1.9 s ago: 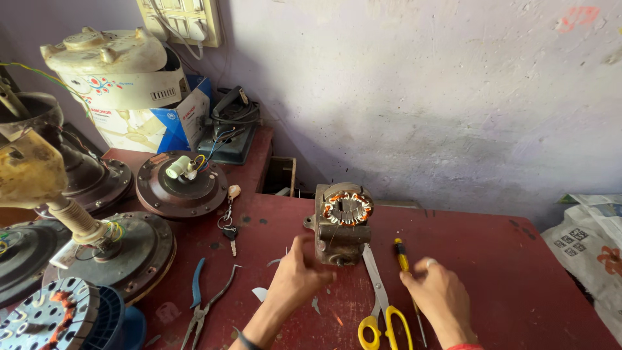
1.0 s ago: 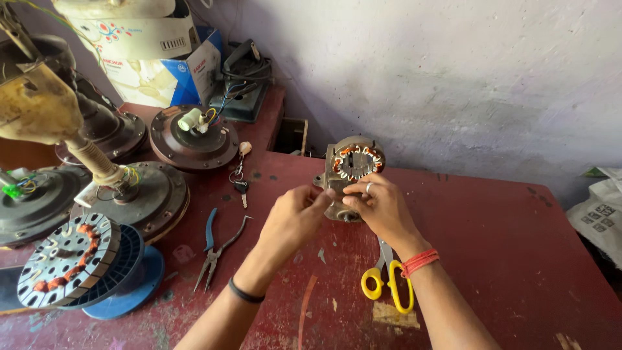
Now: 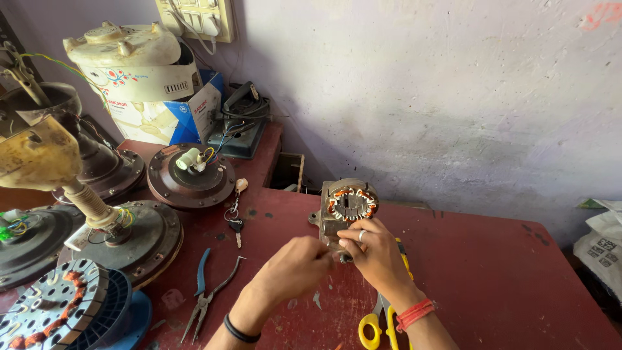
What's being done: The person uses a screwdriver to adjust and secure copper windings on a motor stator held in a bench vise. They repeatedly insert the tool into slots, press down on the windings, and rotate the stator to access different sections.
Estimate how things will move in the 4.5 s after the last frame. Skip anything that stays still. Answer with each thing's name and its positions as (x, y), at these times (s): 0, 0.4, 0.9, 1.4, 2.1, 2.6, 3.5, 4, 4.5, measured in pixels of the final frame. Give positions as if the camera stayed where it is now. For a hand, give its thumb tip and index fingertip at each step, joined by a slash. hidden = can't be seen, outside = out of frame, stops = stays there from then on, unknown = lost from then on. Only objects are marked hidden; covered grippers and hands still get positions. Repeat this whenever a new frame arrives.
thin copper wire: (336, 250) (341, 241) (348, 224) (347, 223) (348, 222) (347, 223) (346, 224) (345, 225) (344, 234)
left hand: (335, 257)/(323, 267) (338, 232)/(335, 238) (337, 221)/(340, 231) (334, 224)/(339, 241) (342, 217)/(347, 229) (341, 219)/(342, 232) (342, 225)/(341, 242) (340, 227)/(341, 248) (338, 240)/(337, 253)
right hand: (340, 243)/(337, 232) (343, 246)/(339, 236) (358, 233)/(358, 222) (357, 223)/(360, 215) (356, 225)/(355, 209) (350, 226)/(353, 205) stops

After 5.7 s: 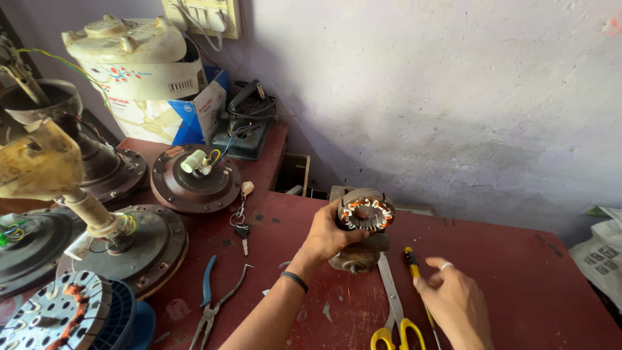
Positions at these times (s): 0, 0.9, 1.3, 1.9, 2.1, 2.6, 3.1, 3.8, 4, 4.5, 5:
yellow-handled screwdriver: (416, 276) (406, 293) (399, 283) (390, 283) (382, 270) (393, 284) (412, 283) (403, 280) (421, 284) (423, 262) (409, 266)
right hand: (416, 277)/(429, 263) (391, 264)/(395, 260) (378, 258)/(382, 256) (376, 260)/(379, 260) (373, 254)/(376, 254) (378, 256)/(382, 258) (382, 250)/(390, 251) (382, 247)/(386, 251) (394, 246)/(396, 248) (392, 238)/(397, 242) (392, 252)/(399, 258)

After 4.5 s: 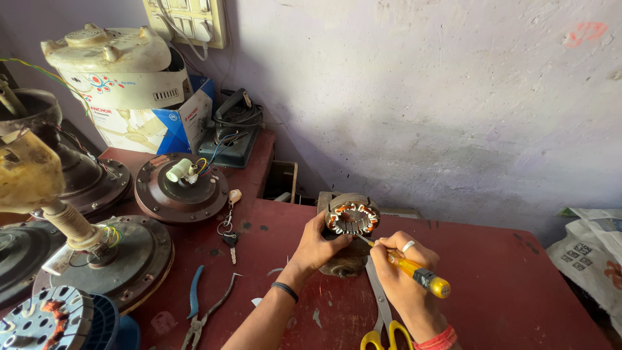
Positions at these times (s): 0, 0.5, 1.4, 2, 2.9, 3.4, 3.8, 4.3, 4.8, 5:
yellow-handled screwdriver: (399, 263) (396, 281) (367, 282) (364, 280) (390, 279) (424, 275) (465, 207) (396, 161) (381, 165) (373, 164)
left hand: (351, 238)/(348, 217) (351, 237)/(348, 215) (352, 239)/(350, 218) (351, 239)/(349, 218) (353, 238)/(349, 216) (352, 237)/(348, 217) (349, 236)/(345, 217) (349, 235)/(343, 210) (349, 236)/(342, 206) (349, 235)/(343, 204)
right hand: (379, 242)/(383, 246) (379, 256)/(385, 262) (353, 256)/(359, 255) (351, 253)/(355, 259) (374, 255)/(377, 256) (400, 251)/(402, 251) (432, 194)/(438, 185) (380, 173)/(376, 179) (370, 177)/(365, 184) (360, 180)/(359, 182)

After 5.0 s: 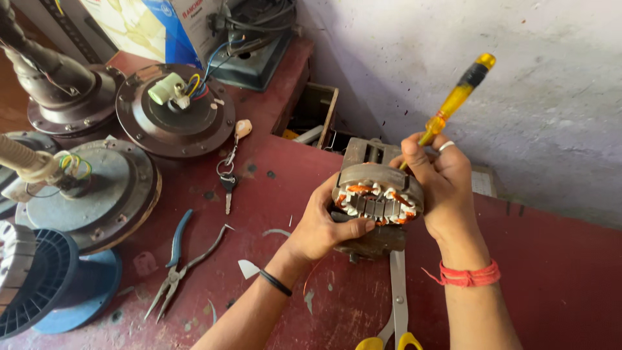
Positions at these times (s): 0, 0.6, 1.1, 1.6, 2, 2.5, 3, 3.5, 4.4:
yellow-handled screwdriver: (439, 119) (414, 113) (393, 129) (394, 131) (397, 134) (587, 266) outside (384, 347) (378, 336)
left hand: (372, 226)/(374, 175) (373, 222)/(374, 176) (374, 223)/(374, 177) (372, 224)/(376, 191) (375, 223)/(379, 187) (376, 227)/(382, 195) (375, 228)/(381, 201) stops
right hand: (410, 143)/(408, 144) (392, 157)/(391, 143) (391, 157)/(380, 158) (386, 162)/(377, 160) (391, 169)/(381, 157) (507, 210)/(544, 223) (384, 269)/(391, 278) (378, 265)/(384, 275) (377, 249)/(385, 260)

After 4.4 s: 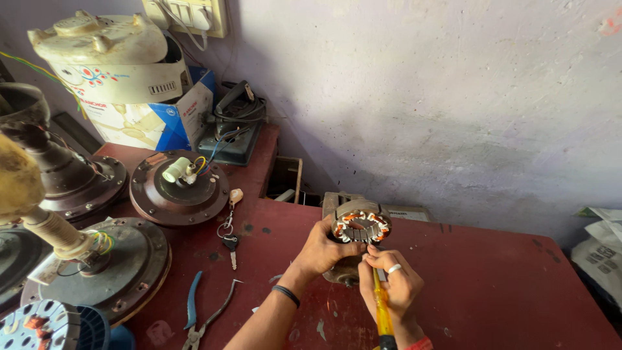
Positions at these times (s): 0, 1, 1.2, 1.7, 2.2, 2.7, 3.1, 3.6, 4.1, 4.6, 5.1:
yellow-handled screwdriver: (380, 297) (422, 293) stops
thin copper wire: hidden hidden hidden (349, 273) (340, 267) (357, 251) (349, 245) (353, 258) (350, 262) (347, 265) (341, 276)
left hand: (363, 247)/(359, 225) (347, 295)/(325, 249) (340, 327)/(337, 316) outside (329, 270)/(338, 291) (352, 251)/(364, 266) (323, 241)/(330, 244) (339, 194)/(351, 213) (332, 202)/(343, 215) (326, 214)/(351, 222) (362, 260)/(362, 232)
right hand: (364, 255)/(371, 259) (421, 307)/(435, 305) (395, 286)/(404, 274) (347, 278)/(347, 265) (354, 263)/(352, 262) (363, 244)/(363, 250) (367, 243)/(368, 245) (363, 240)/(362, 252) (362, 243)/(365, 249) (354, 254)/(366, 270) (339, 275)/(345, 275)

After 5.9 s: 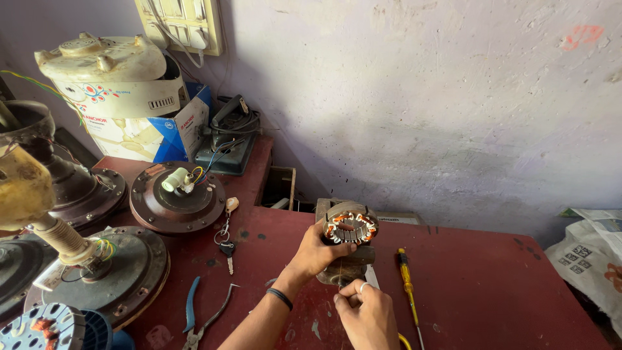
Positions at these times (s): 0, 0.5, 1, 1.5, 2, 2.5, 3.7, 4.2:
yellow-handled screwdriver: (407, 286) (408, 287) (439, 247) (408, 294) (392, 302) (378, 298) (370, 300) (391, 286)
right hand: (336, 297)/(341, 297) (406, 306)/(424, 297) (413, 265)/(416, 265) (375, 257)/(381, 257) (369, 263)/(376, 266) (362, 262)/(368, 267) (358, 262)/(363, 264) (367, 256)/(375, 260)

